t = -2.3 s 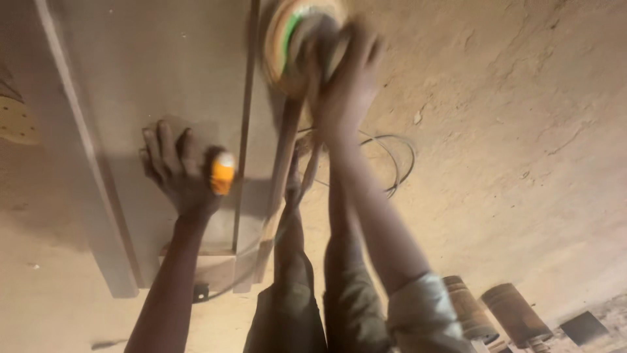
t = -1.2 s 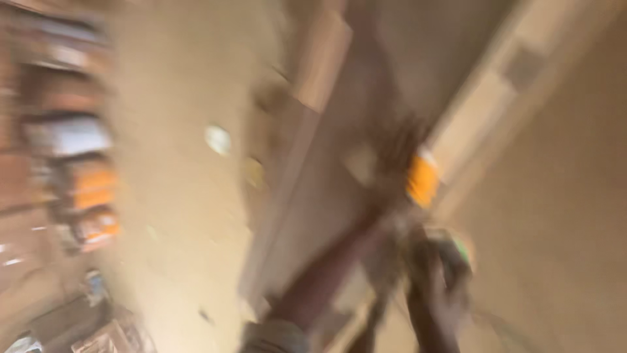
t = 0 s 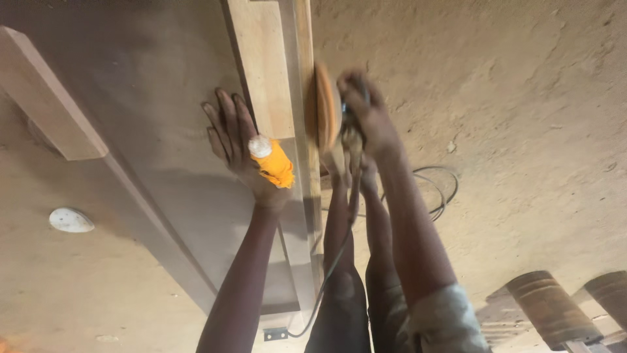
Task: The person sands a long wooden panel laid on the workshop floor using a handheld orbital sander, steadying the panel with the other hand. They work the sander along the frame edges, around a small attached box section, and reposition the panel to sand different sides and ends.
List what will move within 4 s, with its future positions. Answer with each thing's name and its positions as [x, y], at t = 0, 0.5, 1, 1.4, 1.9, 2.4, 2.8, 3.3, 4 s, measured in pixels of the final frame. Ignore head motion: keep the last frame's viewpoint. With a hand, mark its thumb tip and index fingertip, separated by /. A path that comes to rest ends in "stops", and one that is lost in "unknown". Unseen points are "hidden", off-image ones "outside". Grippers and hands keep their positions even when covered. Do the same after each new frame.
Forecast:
orbital sander with orange pad: [338, 108] [341, 162] [345, 68] outside outside outside [345, 17] [345, 80] outside
left hand: [264, 128]/[237, 98] outside outside outside outside outside outside outside outside
right hand: [345, 100]/[342, 97] [334, 118]/[331, 113] [345, 19]/[367, 17] outside [333, 9]/outside outside [351, 3]/outside [344, 21]/outside outside

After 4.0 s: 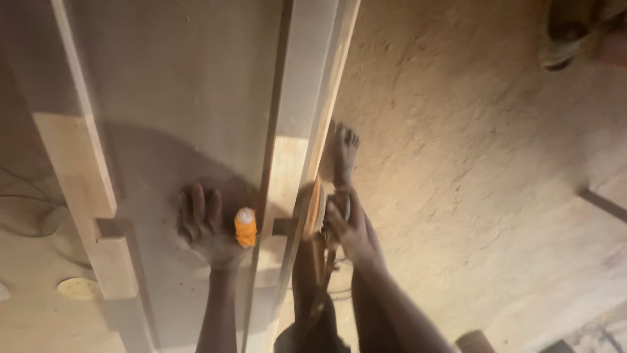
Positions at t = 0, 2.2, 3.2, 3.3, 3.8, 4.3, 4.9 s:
orbital sander with orange pad: [323, 210] [348, 93] [339, 119] [334, 158] outside outside [433, 11]
right hand: [332, 198]/[338, 184] [351, 50]/[343, 40] [351, 93]/[350, 91] [339, 140]/[338, 143] outside outside [451, 2]/outside

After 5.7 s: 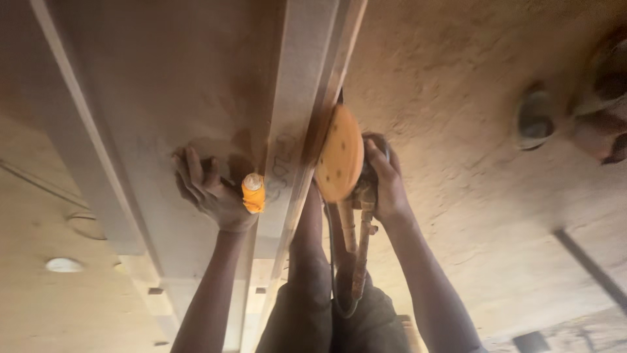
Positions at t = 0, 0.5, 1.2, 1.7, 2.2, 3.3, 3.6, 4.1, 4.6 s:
orbital sander with orange pad: [349, 159] [375, 145] [296, 229] [346, 214] [344, 166] [360, 158] [356, 155] [350, 150] [348, 124]
left hand: [255, 168]/[218, 160] [206, 167]/[168, 156] [85, 123]/[50, 113] [194, 100]/[141, 59] [238, 83]/[199, 41] [247, 73]/[189, 14] [245, 69]/[186, 11] [252, 67]/[198, 10] [255, 75]/[201, 19]
right hand: [370, 145]/[357, 137] [397, 136]/[381, 123] [317, 208]/[301, 200] [366, 205]/[350, 190] [365, 127]/[362, 108] [348, 175]/[375, 154] [406, 44]/outside [362, 117]/[359, 108] [357, 89]/[360, 87]

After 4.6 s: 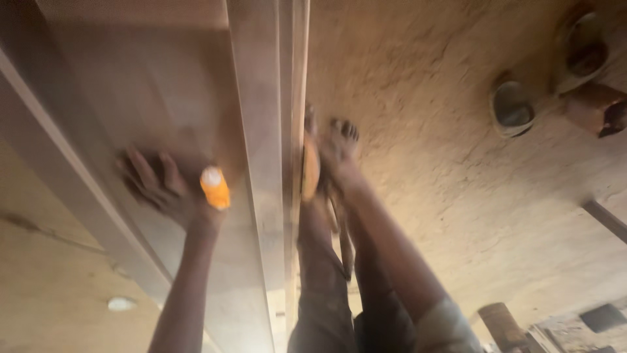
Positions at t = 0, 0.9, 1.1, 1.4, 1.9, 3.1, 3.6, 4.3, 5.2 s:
orbital sander with orange pad: [316, 167] [323, 142] [334, 77] outside outside outside outside outside outside
left hand: [216, 166]/[161, 153] [204, 150]/[144, 140] [163, 6]/outside outside outside outside outside outside outside
right hand: [316, 138]/[322, 131] [317, 101]/[312, 96] [340, 40]/[338, 38] outside outside outside outside outside outside

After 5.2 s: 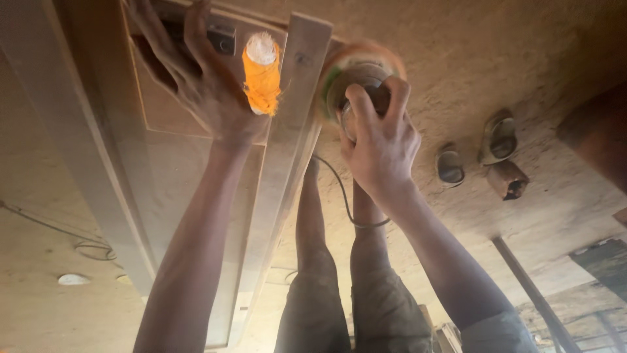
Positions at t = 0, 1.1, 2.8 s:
orbital sander with orange pad: [362, 90] [327, 135] [304, 187]
left hand: [262, 33]/[192, 0] [240, 54]/[184, 17] [209, 136]/[166, 116]
right hand: [346, 120]/[352, 97] [334, 120]/[341, 108] [296, 199]/[303, 188]

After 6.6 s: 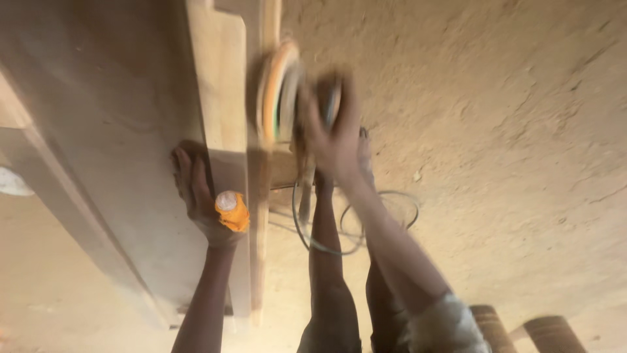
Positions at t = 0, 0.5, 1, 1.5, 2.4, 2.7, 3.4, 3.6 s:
orbital sander with orange pad: [292, 98] outside outside [308, 57] [285, 181] [265, 286] [268, 313] [258, 341]
left hand: [236, 177]/[198, 158] [250, 185]/[196, 159] [262, 190]/[196, 162] [252, 176]/[205, 150] [288, 349]/[259, 323] [287, 345]/[259, 334] outside outside
right hand: [308, 97]/[321, 83] outside outside [314, 54]/[342, 28] [289, 187]/[296, 171] [272, 297]/[261, 289] [275, 323]/[264, 328] [273, 349]/[258, 346]

